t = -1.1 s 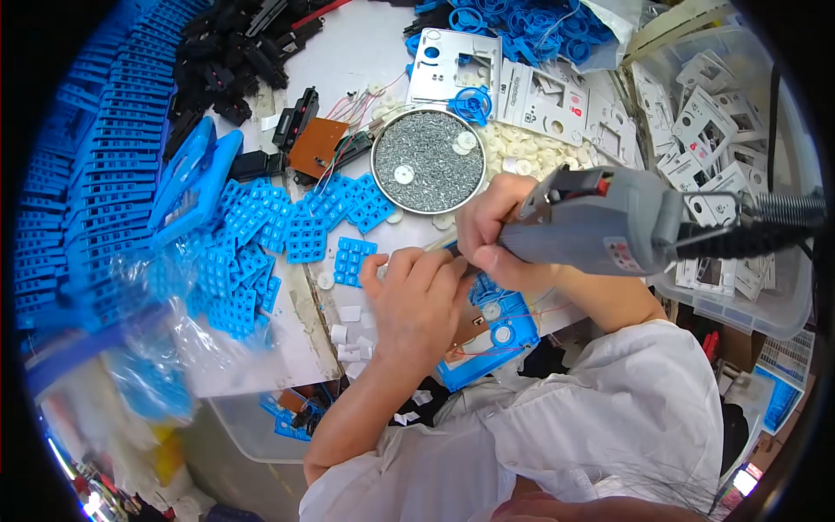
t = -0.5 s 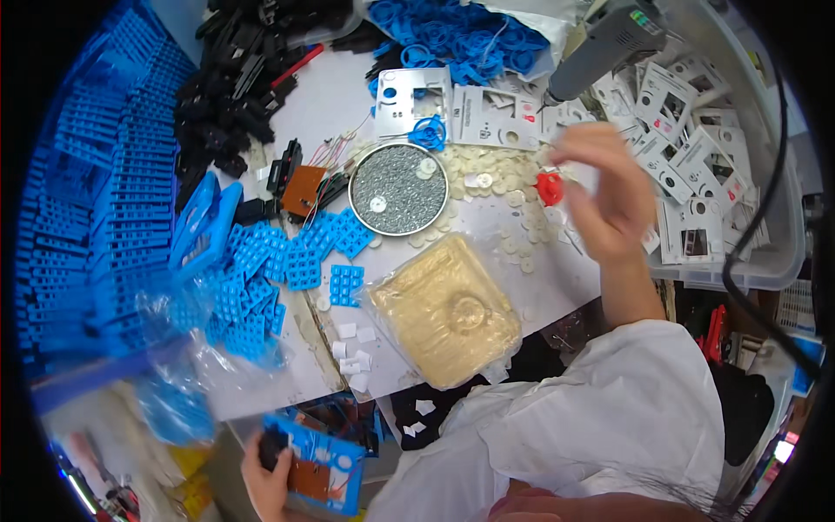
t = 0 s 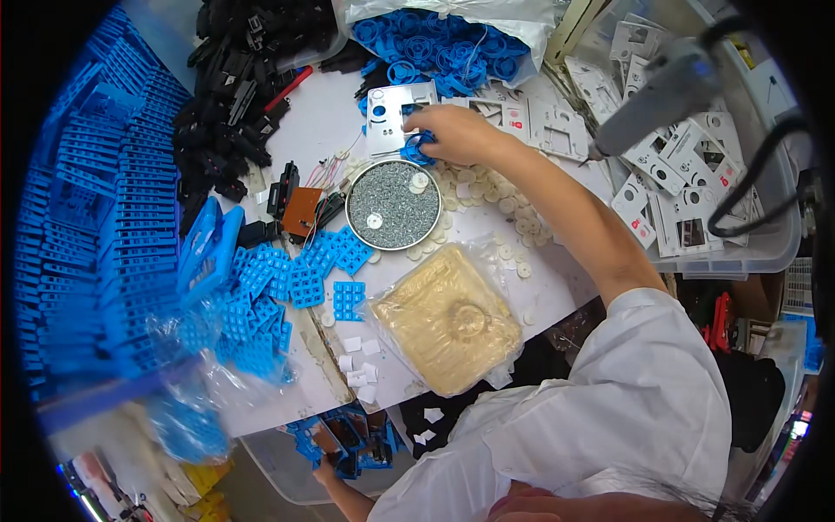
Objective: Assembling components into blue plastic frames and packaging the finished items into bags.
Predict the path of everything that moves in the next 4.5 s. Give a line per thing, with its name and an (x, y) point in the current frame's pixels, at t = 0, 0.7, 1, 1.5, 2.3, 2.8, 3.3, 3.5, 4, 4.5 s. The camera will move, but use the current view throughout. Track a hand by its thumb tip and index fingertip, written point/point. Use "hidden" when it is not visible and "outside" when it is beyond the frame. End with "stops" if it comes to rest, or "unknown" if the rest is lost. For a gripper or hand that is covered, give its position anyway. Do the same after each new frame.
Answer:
blue plastic ring part: (419, 147) (473, 313) (479, 308) (481, 311) (469, 317) (466, 318) (473, 315) (476, 315) (463, 330) hidden
white printed faceplate: (558, 130) (558, 130) (558, 130) (558, 130) (558, 130) (560, 125) (561, 122) (571, 125) (631, 126) (447, 290)
left hand: (322, 454)/(322, 460) (437, 322)/(446, 316) (361, 326)/(361, 310) (338, 367)/(336, 370) (485, 372)/(470, 328) (481, 370)/(469, 330) (485, 368)/(474, 325) (489, 365)/(479, 326) (474, 359)/(465, 323) (444, 342)/(439, 306)
right hand: (426, 142)/(406, 126) (499, 333)/(477, 318) (494, 325)/(491, 318) (495, 332)/(492, 326) (540, 306)/(613, 227) (614, 173)/(612, 145) (581, 158)/(577, 145) (596, 139)/(602, 124) (636, 139)/(636, 132) (502, 300)/(489, 287)

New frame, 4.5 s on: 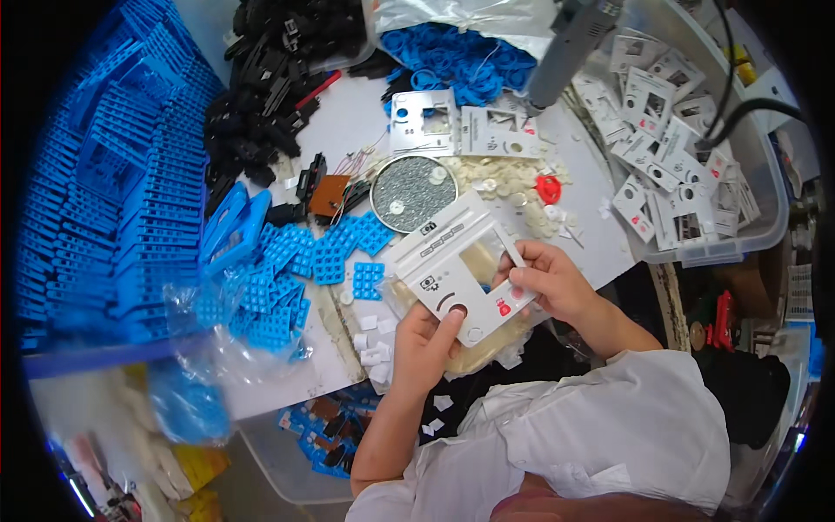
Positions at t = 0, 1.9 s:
white printed faceplate: (463, 266) (424, 287)
empty blue plastic frame: (223, 221) (375, 279)
left hand: (457, 321)/(452, 290) (393, 350)/(364, 308)
right hand: (514, 278)/(501, 268) (469, 285)/(457, 267)

